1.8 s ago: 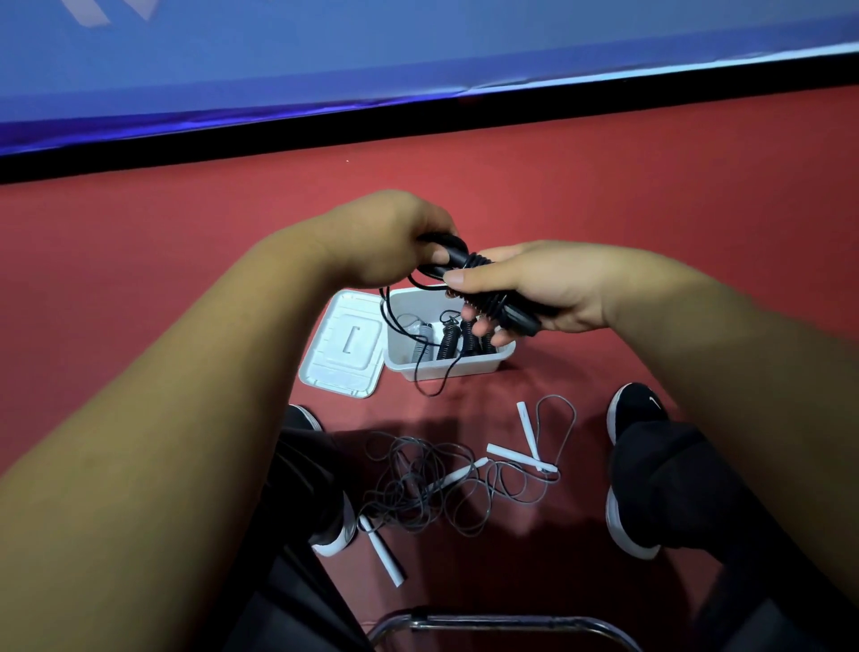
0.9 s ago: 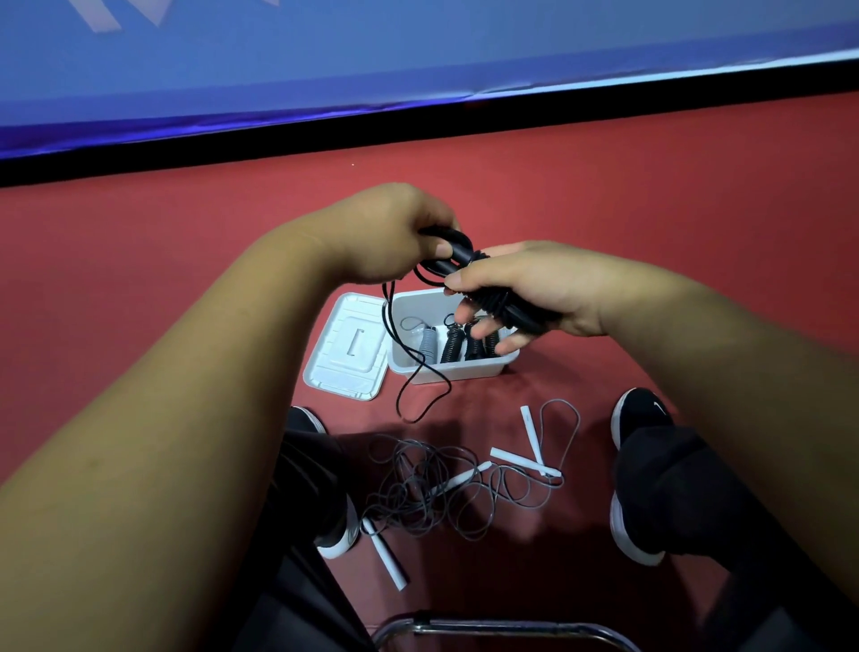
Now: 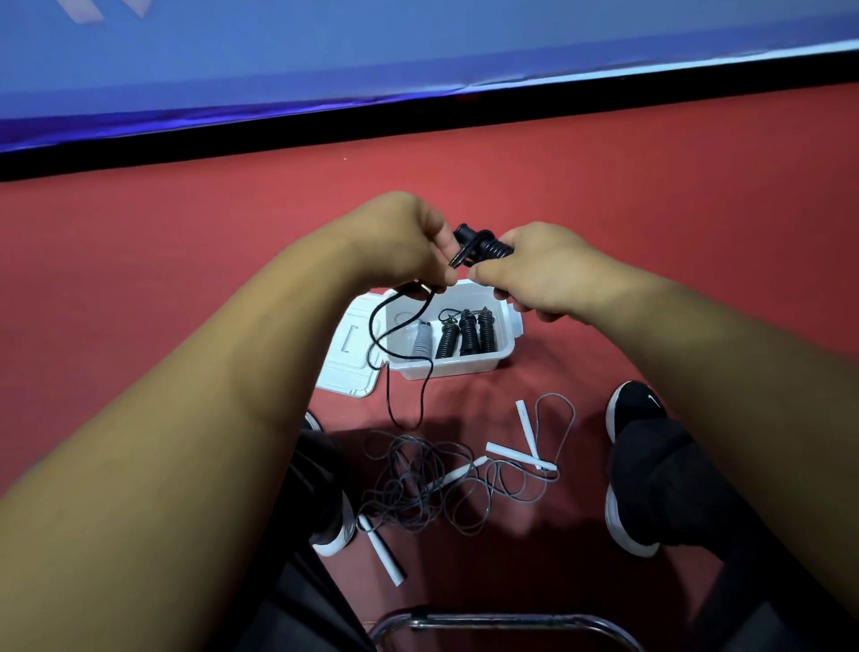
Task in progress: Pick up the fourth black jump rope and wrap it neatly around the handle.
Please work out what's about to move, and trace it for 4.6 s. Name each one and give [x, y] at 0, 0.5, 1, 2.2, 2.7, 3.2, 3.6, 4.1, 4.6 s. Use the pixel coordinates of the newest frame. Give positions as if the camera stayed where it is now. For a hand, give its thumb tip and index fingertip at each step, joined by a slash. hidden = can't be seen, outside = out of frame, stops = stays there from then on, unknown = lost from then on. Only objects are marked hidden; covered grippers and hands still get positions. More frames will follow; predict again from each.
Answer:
black jump rope: [489, 250] [498, 250] [510, 234] [504, 317] [515, 250] [508, 216] [512, 226] [487, 235] [459, 260]
left hand: [444, 284]/[445, 266] [467, 242]/[458, 263] [449, 251]/[469, 249] [466, 243]/[471, 238] [447, 237]/[470, 215] [451, 211]/[460, 234] [458, 181]/[470, 210] [443, 227]/[433, 245] [430, 180]/[430, 228]
right hand: [478, 274]/[489, 278] [482, 189]/[482, 252] [491, 177]/[482, 234] [465, 299]/[474, 328] [492, 201]/[490, 242] [507, 138]/[485, 218] [502, 157]/[468, 214] [478, 167]/[455, 231] [442, 191]/[430, 262]

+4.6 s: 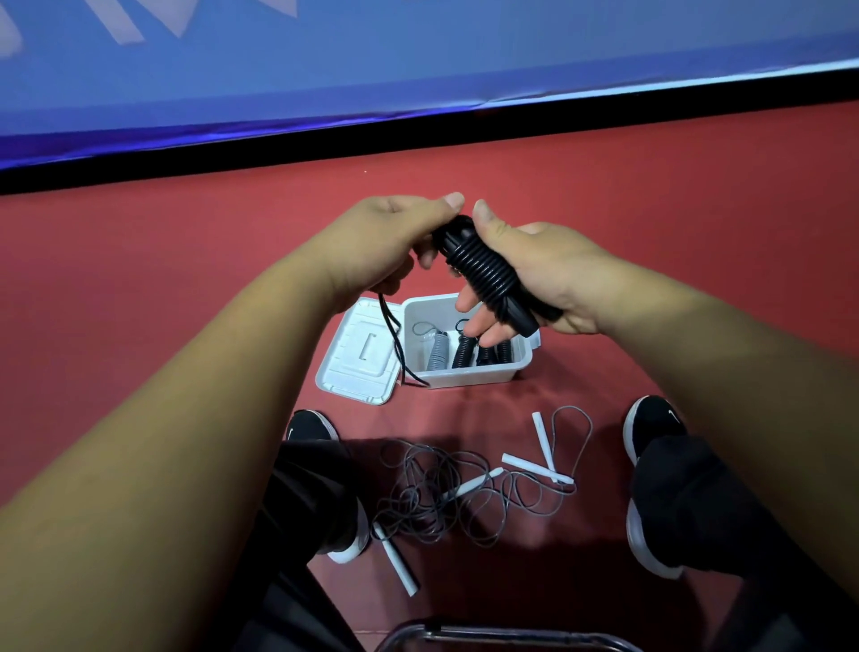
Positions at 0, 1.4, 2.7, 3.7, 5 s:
black jump rope: [486, 273] [495, 291] [495, 272] [476, 322] [490, 269]
left hand: [461, 196]/[459, 241] [462, 255]/[470, 260] [436, 288]/[449, 289] [435, 260]/[445, 254] [436, 208]/[437, 266]
right hand: [472, 207]/[457, 274] [483, 224]/[466, 297] [472, 220]/[460, 271] [445, 278]/[447, 326] [468, 208]/[456, 256]

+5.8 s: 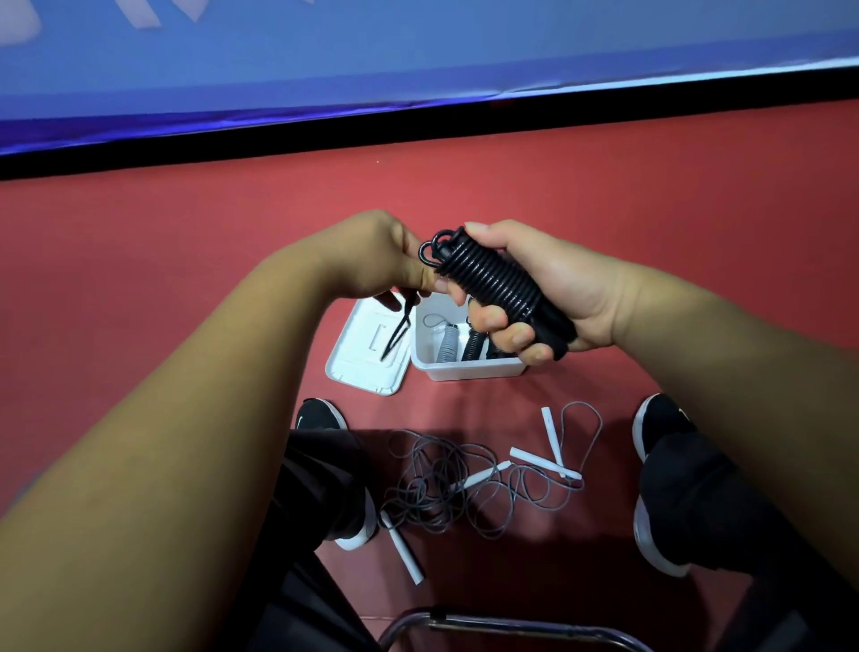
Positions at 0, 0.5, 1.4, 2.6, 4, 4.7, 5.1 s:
black jump rope: [498, 286] [491, 333] [503, 287] [506, 268] [483, 330] [499, 285] [506, 281]
left hand: [441, 292]/[430, 293] [461, 278]/[481, 249] [470, 251]/[473, 258] [466, 268]/[453, 275] [445, 257]/[473, 248] [435, 235]/[445, 204] [464, 234]/[484, 222]
right hand: [463, 233]/[459, 299] [445, 295]/[460, 371] [455, 286]/[468, 261] [477, 205]/[472, 260] [440, 285]/[435, 331] [475, 237]/[469, 280] [496, 219]/[476, 265]

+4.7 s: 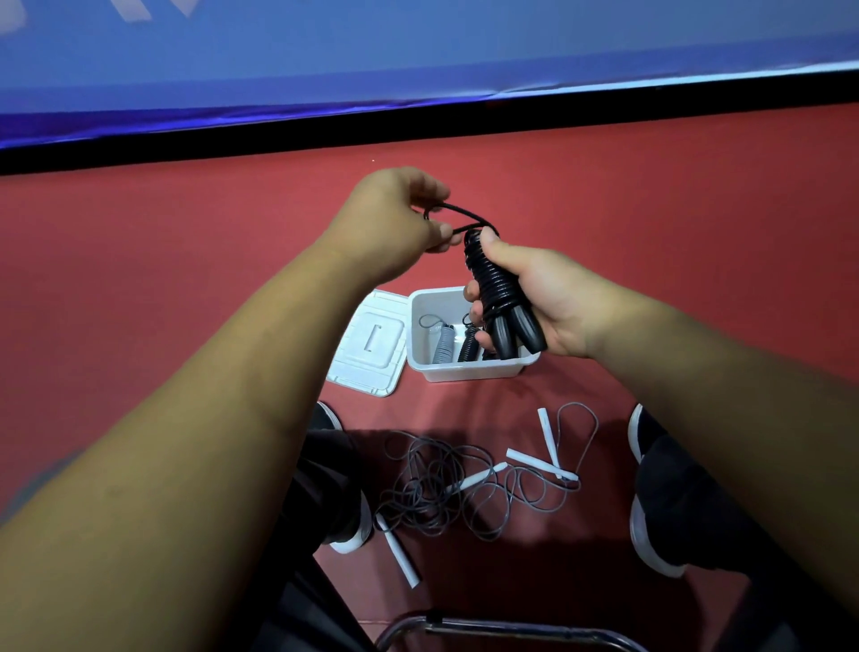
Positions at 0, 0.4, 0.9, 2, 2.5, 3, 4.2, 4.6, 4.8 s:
black jump rope: [498, 286] [506, 282] [512, 278] [514, 296] [507, 293] [507, 297] [517, 277] [505, 261] [490, 264]
left hand: [433, 235]/[444, 203] [463, 234]/[483, 223] [471, 240]/[464, 226] [481, 250]/[487, 243] [475, 249]/[487, 224] [483, 241]/[485, 213] [472, 232]/[471, 239] [447, 222]/[448, 245] [439, 242]/[422, 269]
right hand: [474, 237]/[468, 281] [496, 219]/[475, 266] [499, 214]/[477, 254] [509, 230]/[477, 289] [490, 221]/[470, 281] [490, 223]/[475, 281] [515, 188]/[481, 260] [468, 264]/[471, 239] [465, 285]/[484, 257]

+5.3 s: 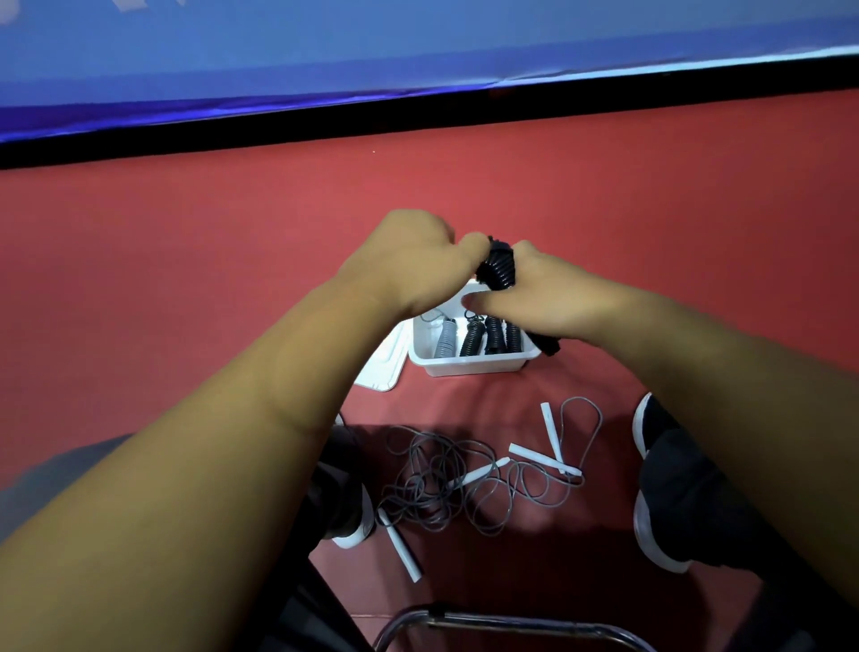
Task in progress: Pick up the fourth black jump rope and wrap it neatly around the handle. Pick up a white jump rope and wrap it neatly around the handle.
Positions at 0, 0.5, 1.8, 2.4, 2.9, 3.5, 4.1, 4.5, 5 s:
black jump rope: [501, 276] [517, 276] [505, 279] [477, 311] [458, 332] stops
white-handled jump rope with gray cord: [427, 484] [427, 484] [427, 484] [427, 484] [427, 484] [427, 484] [431, 479] [436, 450] [437, 442]
left hand: [472, 233]/[437, 272] [486, 218]/[465, 256] [469, 237]/[460, 225] [442, 291]/[451, 283] [421, 328]/[430, 324] [406, 407]/[411, 409] [442, 416]/[453, 408] [446, 375]/[442, 372] [447, 340]/[429, 369]
right hand: [466, 301]/[500, 285] [489, 299]/[492, 274] [493, 267]/[499, 271] [463, 295]/[469, 308] [481, 310]/[480, 319] [472, 359]/[466, 371] [463, 452]/[458, 441] [459, 407]/[456, 395] [464, 367]/[468, 385]

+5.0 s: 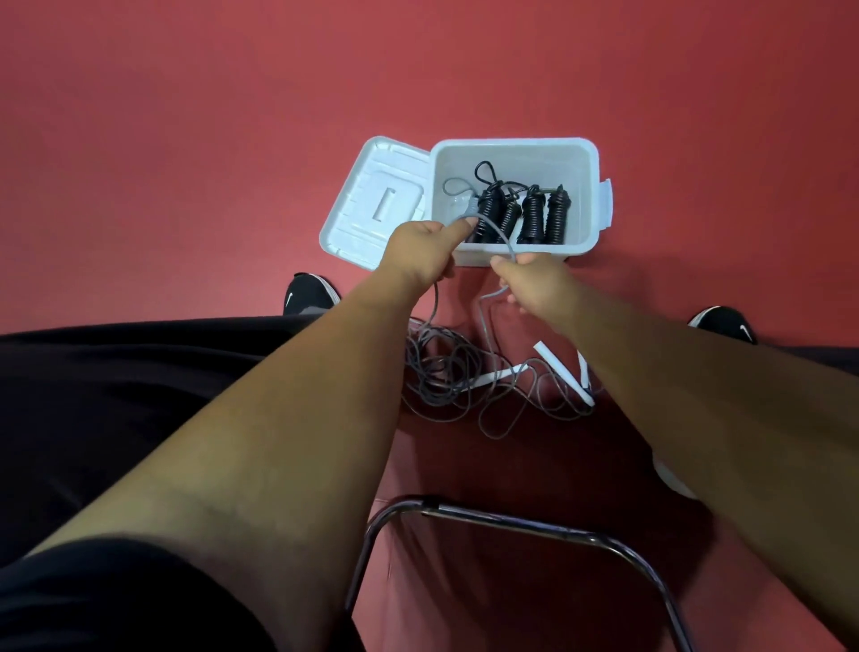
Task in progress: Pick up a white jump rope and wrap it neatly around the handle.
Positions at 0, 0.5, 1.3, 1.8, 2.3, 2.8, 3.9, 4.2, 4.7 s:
white-handled jump rope with gray cord: [450, 343] [458, 332] [567, 264] [562, 219] [619, 153] [633, 128] [564, 96] [551, 81] [545, 77]
left hand: [478, 218]/[449, 254] [499, 123]/[492, 142] outside outside [614, 87]/[637, 43] [656, 8]/[653, 60] outside outside outside
right hand: [494, 257]/[496, 279] [530, 169]/[533, 206] [640, 96]/[633, 72] [583, 81]/[567, 98] outside outside [633, 83]/[633, 74] [744, 41]/[721, 37] [599, 51]/[561, 13]

